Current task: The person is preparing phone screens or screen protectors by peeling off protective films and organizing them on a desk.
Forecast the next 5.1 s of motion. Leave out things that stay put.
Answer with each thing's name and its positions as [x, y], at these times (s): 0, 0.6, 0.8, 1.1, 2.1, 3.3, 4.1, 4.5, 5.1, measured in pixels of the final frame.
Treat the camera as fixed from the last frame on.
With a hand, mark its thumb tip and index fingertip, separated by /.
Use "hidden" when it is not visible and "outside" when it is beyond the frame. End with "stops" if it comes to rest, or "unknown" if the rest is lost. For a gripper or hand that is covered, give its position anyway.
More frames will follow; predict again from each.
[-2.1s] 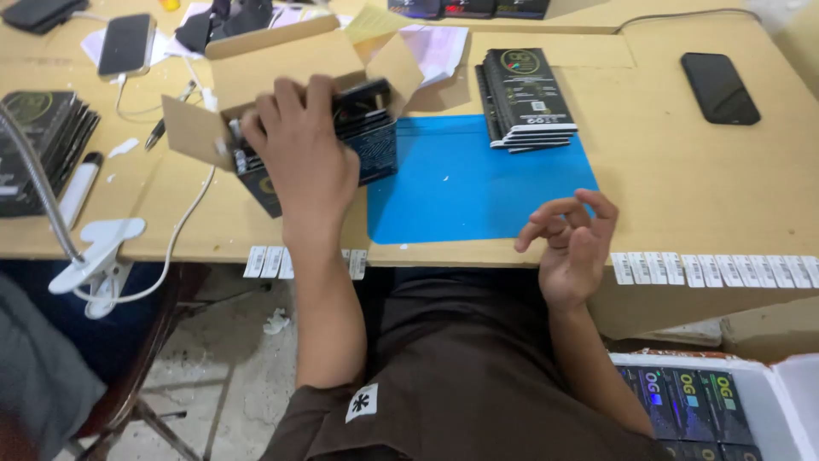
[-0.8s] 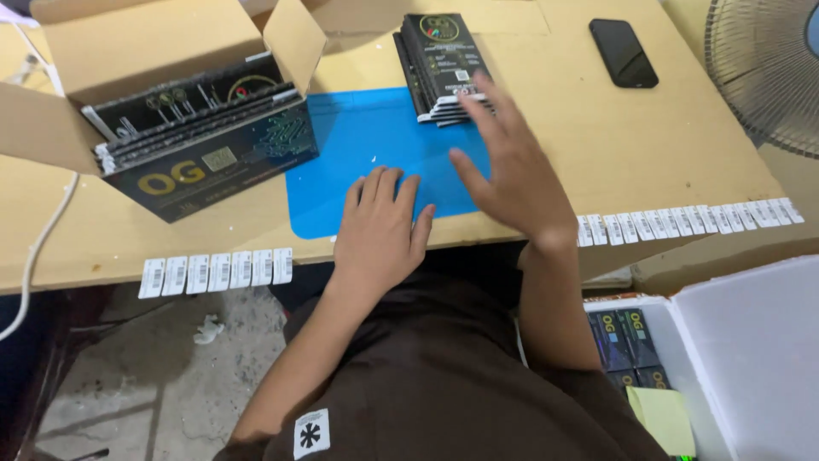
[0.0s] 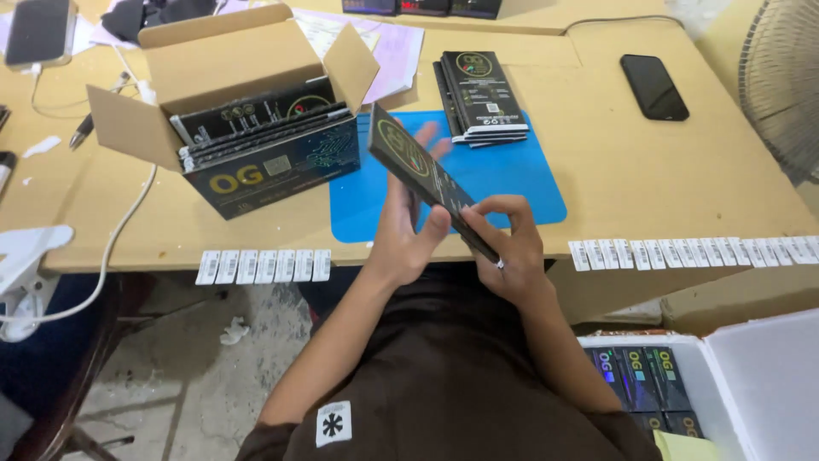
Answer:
black OG padded sleeve: [429, 179] [464, 227] [471, 240] [479, 239] [392, 173] stops
phone screen with printed film and orange flex cable: hidden hidden hidden hidden [507, 179] [472, 180] [463, 181] [461, 180] [476, 225]
left hand: [453, 217]/[407, 123] [493, 251]/[496, 198] [485, 221]/[523, 215] [505, 236]/[544, 249] [409, 206]/[426, 162] [437, 229]/[420, 236] [414, 237]/[408, 206] [415, 234]/[408, 197] [418, 238]/[432, 224]
right hand: [468, 230]/[460, 211] [567, 253]/[546, 253] [551, 251]/[544, 247] [541, 256]/[539, 277] [583, 186]/[562, 186] [516, 318]/[516, 309] [550, 236]/[556, 226] [538, 241]/[548, 232] [552, 199]/[559, 212]

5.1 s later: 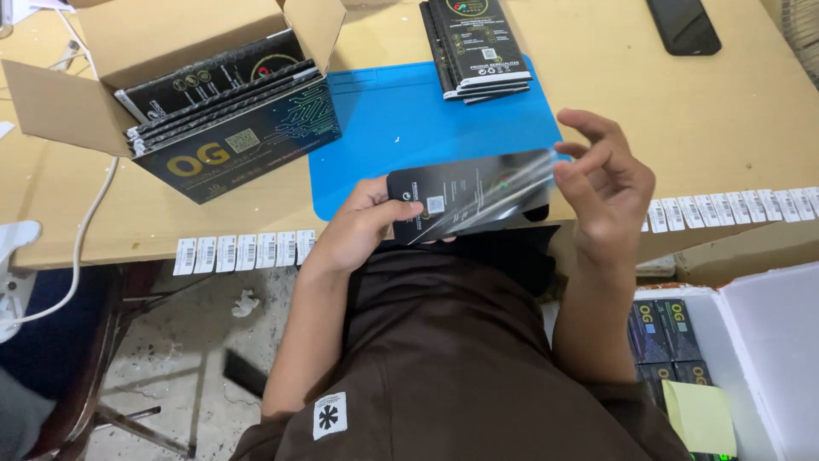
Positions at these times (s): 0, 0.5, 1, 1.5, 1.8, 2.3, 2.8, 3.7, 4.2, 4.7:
phone screen with printed film and orange flex cable: [471, 196] [470, 211] [471, 208] [461, 160] [446, 138] [428, 117] [448, 126] [500, 165] [563, 149] [606, 139]
left hand: [410, 212]/[424, 196] [399, 200]/[426, 197] [413, 186]/[449, 186] [393, 164]/[406, 193] [384, 166]/[419, 146] [369, 168]/[398, 139] [376, 175]/[408, 146] [422, 225]/[447, 170] [212, 237]/[246, 235] [330, 258]/[329, 260]
right hand: [555, 165]/[563, 179] [576, 145]/[588, 181] [582, 151]/[581, 171] [610, 128]/[605, 142] [461, 238]/[455, 220] [418, 310]/[393, 273] [431, 239]/[425, 179] [549, 157]/[546, 141] unknown

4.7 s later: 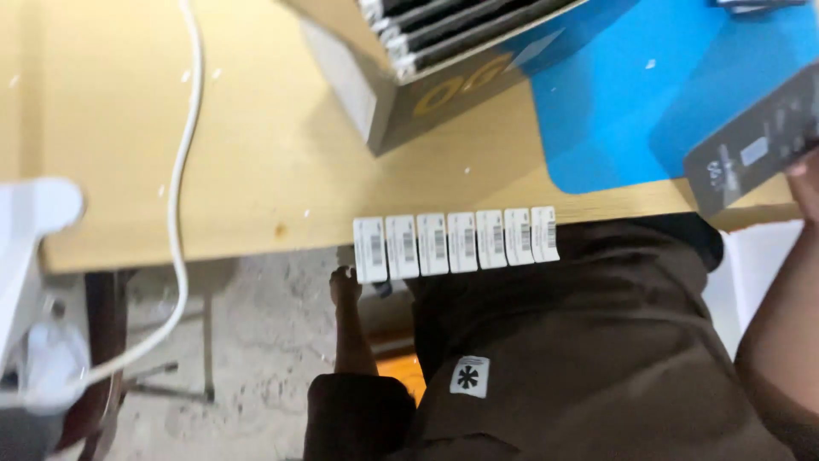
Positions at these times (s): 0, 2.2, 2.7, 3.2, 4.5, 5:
black OG padded sleeve: hidden hidden [647, 107] [780, 45] outside outside
phone screen with printed film and orange flex cable: [765, 138] outside outside outside outside outside
right hand: [809, 141]/outside outside outside outside [806, 248]/[805, 228] outside

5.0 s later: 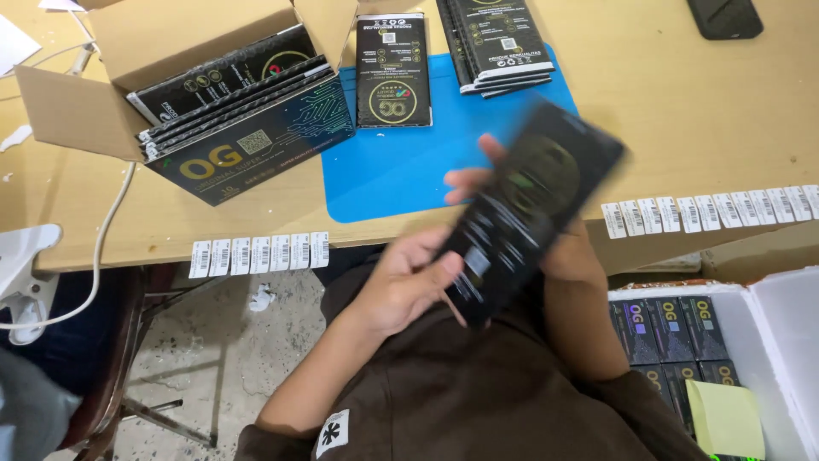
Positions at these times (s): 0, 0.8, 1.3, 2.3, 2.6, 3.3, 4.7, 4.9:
phone screen with printed film and orange flex cable: [527, 211] [444, 159] [459, 151] [494, 114] [489, 112] [477, 121] [350, 257] [385, 264]
white barcode sticker: [320, 250] [320, 250] [320, 250] [320, 250] [320, 250] [320, 250] [440, 236] [413, 264]
left hand: [455, 253]/[475, 235] [425, 226]/[435, 213] [450, 240]/[471, 233] [445, 266]/[442, 219] [451, 317]/[454, 295] [443, 337]/[427, 286] [342, 305]/[345, 295] [367, 301]/[377, 288]
right hand: [519, 223]/[492, 165] [460, 230]/[472, 234] [476, 204]/[466, 192] [498, 172]/[492, 162] [505, 163]/[492, 144] [492, 175]/[481, 152] [425, 239]/[461, 253] [416, 316]/[415, 273]

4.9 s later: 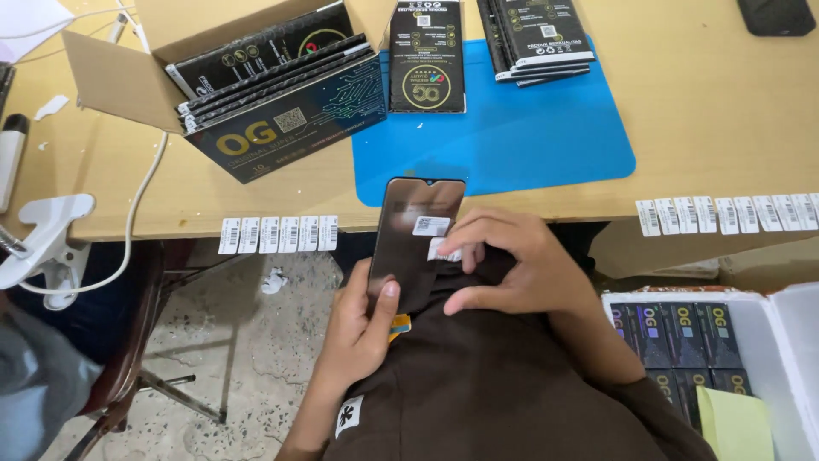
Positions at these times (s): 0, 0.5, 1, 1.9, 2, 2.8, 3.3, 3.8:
black OG padded sleeve: [426, 55] [426, 55] [426, 55] [465, 116] [469, 128] [468, 198] [448, 196] [431, 191]
phone screen with printed film and orange flex cable: [412, 250] [430, 246] [479, 247] [710, 190] [720, 187] [713, 167] [713, 160] hidden
white barcode sticker: [444, 250] [438, 241] [475, 244] [736, 195] [754, 189] [734, 161] [726, 166] hidden
left hand: [394, 285]/[402, 273] [407, 286]/[414, 258] [440, 281]/[448, 262] [510, 179]/[485, 159] [536, 210]/[522, 182] [495, 260]/[516, 181] [500, 191]/[491, 141] [507, 202]/[487, 135]
right hand: [445, 302]/[446, 258] [426, 250]/[469, 214] [471, 243]/[492, 183] [741, 204]/[798, 168] [762, 189]/[815, 167] [741, 163]/outside [734, 173]/outside [520, 236]/[565, 188]

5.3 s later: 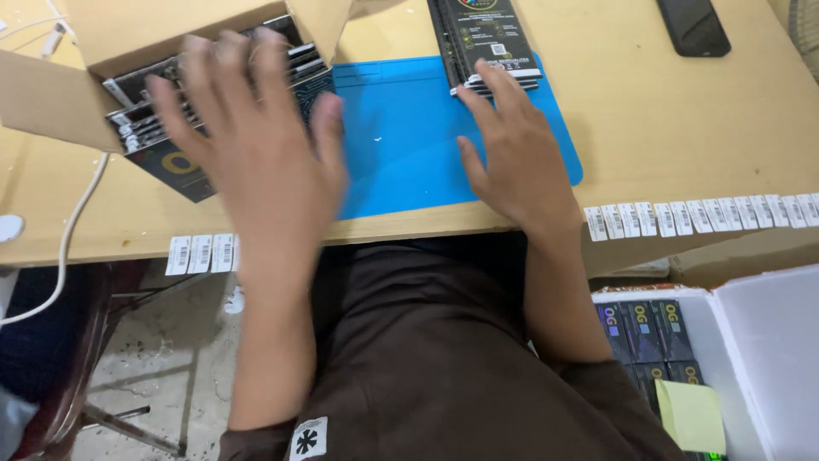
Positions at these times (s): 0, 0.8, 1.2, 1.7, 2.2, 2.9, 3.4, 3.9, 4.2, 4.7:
black OG padded sleeve: [489, 36] [488, 132] [441, 166] [472, 222] [435, 135] [390, 136] [383, 140] [381, 94] [380, 90] [374, 78]
phone screen with printed film: hidden hidden hidden hidden [704, 107] [485, 143] [551, 138] [535, 141] [522, 145] [444, 154]
left hand: [333, 90]/[278, 46] [435, 184]/[389, 96] [465, 223]/[367, 111] [476, 196]/[518, 179] [448, 177]/[420, 140] [430, 190]/[422, 192] [402, 215]/[415, 176] [427, 156]/[407, 155] [416, 152]/[413, 133] [385, 158]/[391, 160]
right hand: [458, 138]/[458, 88] [508, 168]/[508, 145] [504, 293]/[517, 208] [555, 225]/[532, 215] [792, 140]/[747, 139] [574, 143]/[553, 150] [633, 139]/[603, 146] [617, 142]/[591, 153] [602, 142]/[573, 155] [521, 161]/[509, 164]

